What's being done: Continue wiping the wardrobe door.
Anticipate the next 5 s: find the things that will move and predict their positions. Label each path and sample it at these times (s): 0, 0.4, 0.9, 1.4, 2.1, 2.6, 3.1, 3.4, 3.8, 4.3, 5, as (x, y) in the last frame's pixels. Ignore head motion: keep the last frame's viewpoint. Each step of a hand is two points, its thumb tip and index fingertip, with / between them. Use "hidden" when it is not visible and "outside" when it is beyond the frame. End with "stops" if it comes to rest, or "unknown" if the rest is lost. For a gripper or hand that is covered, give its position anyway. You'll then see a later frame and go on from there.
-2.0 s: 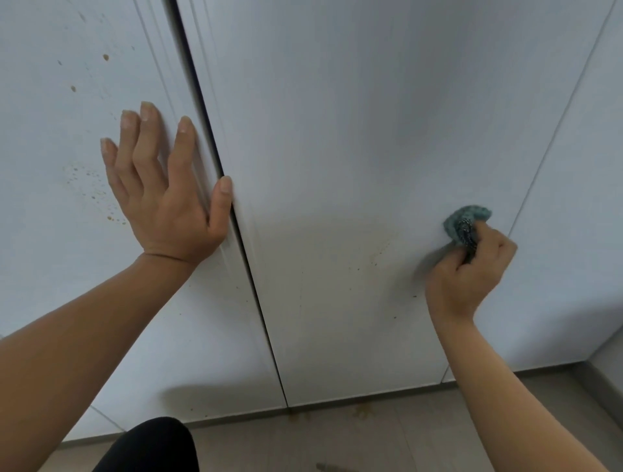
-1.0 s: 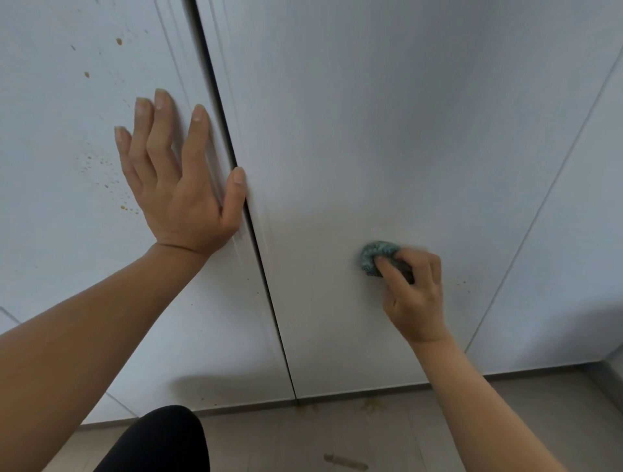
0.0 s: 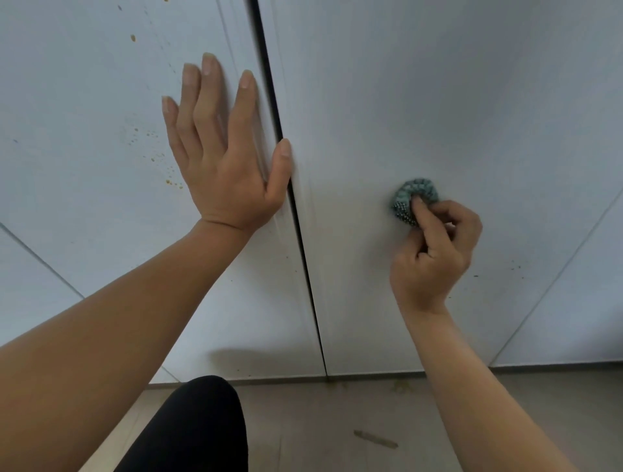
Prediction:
green cleaning rag: (415, 200) (339, 193) (322, 248) (324, 271) (326, 291) (582, 288) (563, 262) (524, 261) (501, 254) (491, 252) (378, 259)
left hand: (272, 128)/(233, 79) (273, 131)/(234, 82) (281, 171)/(231, 130) (293, 249)/(245, 206) (298, 250)/(251, 210) (301, 250)/(250, 211) (303, 250)/(251, 211) (303, 250)/(249, 211) (305, 293)/(273, 258) stops
right hand: (424, 211)/(412, 198) (357, 189)/(346, 182) (333, 247)/(316, 243) (326, 273)/(317, 265) (338, 287)/(329, 284) (573, 296)/(596, 278) (551, 275)/(572, 255) (516, 275)/(531, 254) (492, 276)/(504, 252) (481, 267)/(485, 246) (391, 269)/(380, 255)

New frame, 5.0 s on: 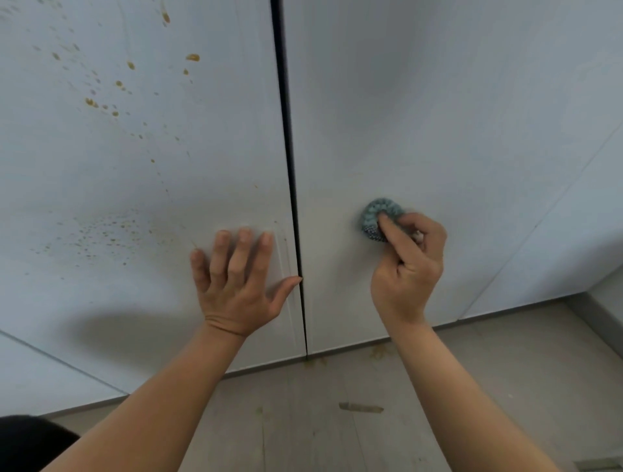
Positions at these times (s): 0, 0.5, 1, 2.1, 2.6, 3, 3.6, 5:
green cleaning rag: (381, 218) (320, 246) (311, 278) (528, 232) (517, 215) (469, 233) (445, 232) (313, 308)
left hand: (293, 269)/(255, 227) (293, 269)/(255, 227) (288, 267)/(251, 227) (290, 266)/(252, 226) (290, 266)/(252, 226) (291, 266)/(252, 226) (293, 266)/(253, 227) (278, 264)/(256, 227)
right hand: (395, 228)/(383, 212) (330, 241)/(318, 237) (317, 273)/(307, 269) (510, 253)/(533, 227) (502, 248)/(528, 212) (471, 260)/(482, 227) (441, 263)/(451, 225) (314, 307)/(305, 304)

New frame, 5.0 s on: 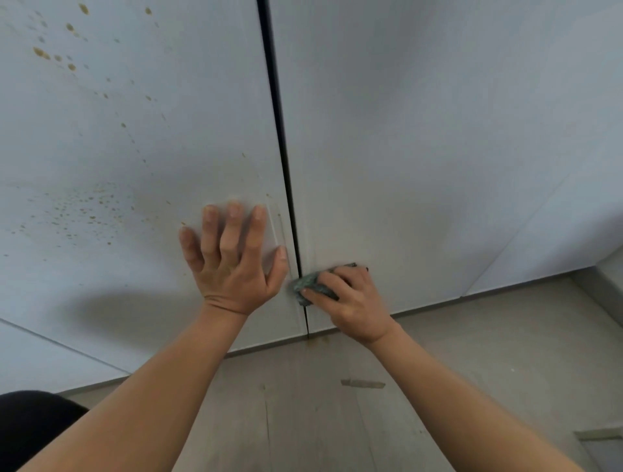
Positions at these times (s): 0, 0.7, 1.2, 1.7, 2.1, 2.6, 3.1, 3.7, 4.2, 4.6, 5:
green cleaning rag: (313, 286) (366, 269) (368, 278) (455, 198) (423, 229) (481, 248) (485, 251) (477, 265) (463, 296) (457, 297) (436, 302)
right hand: (314, 285)/(305, 282) (387, 263)/(369, 262) (389, 273)/(372, 271) (473, 207)/(458, 197) (443, 237)/(428, 226) (467, 256)/(478, 245) (480, 256)/(497, 246) (463, 276)/(473, 267) (452, 308)/(463, 292) (450, 309)/(458, 296) (430, 311)/(436, 299)

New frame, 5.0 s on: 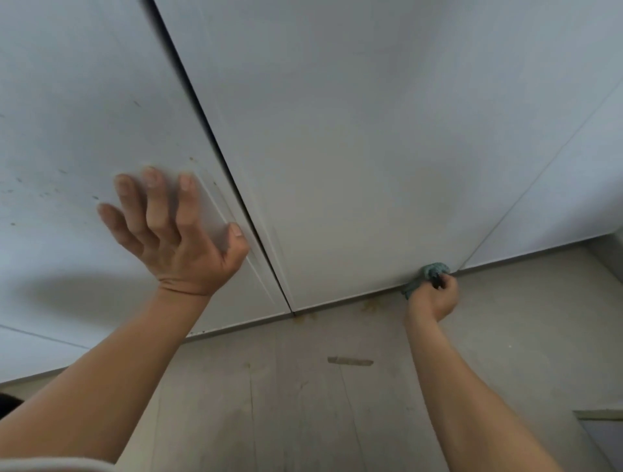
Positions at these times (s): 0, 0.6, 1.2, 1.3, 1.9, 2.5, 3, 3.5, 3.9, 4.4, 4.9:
green cleaning rag: (429, 276) (442, 249) (379, 258) (409, 246) (340, 222) (422, 266) (370, 285) (352, 237) (412, 238) (433, 249) (295, 238)
right hand: (423, 286)/(429, 273) (430, 259)/(440, 244) (381, 267)/(384, 251) (401, 257)/(406, 243) (353, 228)/(340, 221) (411, 274)/(419, 263) (369, 296)/(375, 280) (350, 261)/(356, 233) (397, 255)/(407, 237) (423, 261)/(431, 247) (311, 240)/(296, 232)

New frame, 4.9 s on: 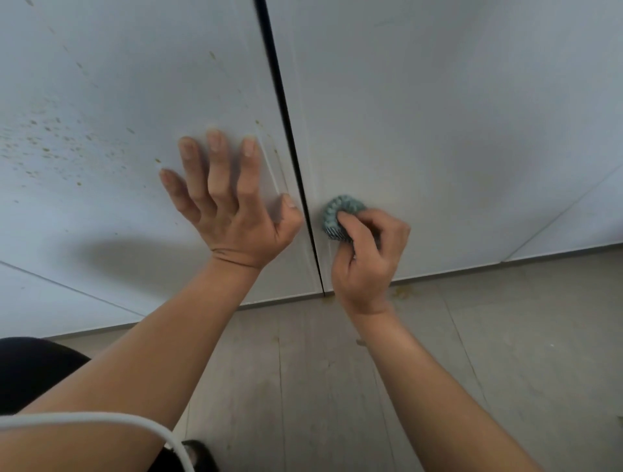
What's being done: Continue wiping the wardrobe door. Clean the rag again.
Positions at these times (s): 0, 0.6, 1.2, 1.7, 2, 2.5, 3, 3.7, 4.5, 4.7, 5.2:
green cleaning rag: (343, 216) (357, 268) (471, 277) (387, 295) (358, 300) (294, 313) (73, 329) hidden hidden outside outside
left hand: (277, 184)/(236, 135) (276, 185)/(236, 134) (278, 184)/(240, 135) (277, 187)/(242, 136) (279, 193)/(243, 138) (260, 238)/(248, 193) outside unknown
right hand: (360, 219)/(344, 211) (348, 270)/(361, 259) (472, 287)/(467, 285) (397, 316)/(387, 302) (361, 328)/(355, 310) (301, 333)/(297, 320) (85, 330)/(76, 302) unknown

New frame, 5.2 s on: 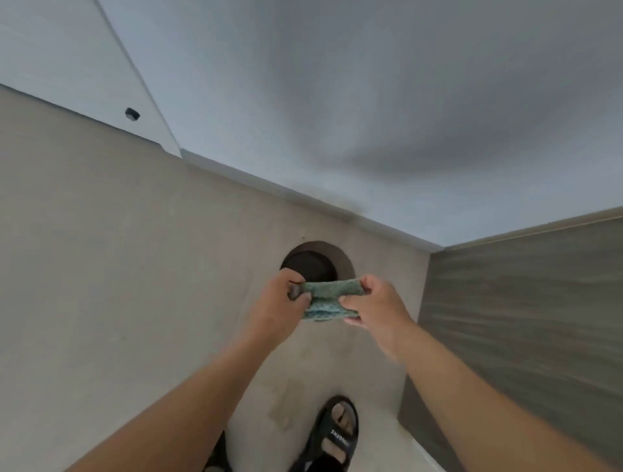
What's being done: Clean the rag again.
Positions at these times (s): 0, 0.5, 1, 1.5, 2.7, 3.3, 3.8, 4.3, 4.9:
green cleaning rag: (328, 299) hidden hidden hidden (312, 276) (302, 286) (307, 286) (310, 282) (315, 293)
left hand: (306, 297)/(305, 284) (285, 261)/(285, 259) (291, 251)/(290, 253) (286, 263)/(289, 267) (303, 277)/(311, 274) (299, 296)/(312, 296) (299, 288)/(304, 281) (293, 280)/(299, 281) (306, 295)/(309, 301)
right hand: (341, 303)/(345, 295) (295, 285)/(294, 283) (296, 286)/(296, 276) (303, 293)/(304, 286) (310, 274)/(317, 276) (316, 260)/(308, 279) (315, 253)/(315, 280) (308, 257)/(306, 271) (321, 252)/(313, 273)

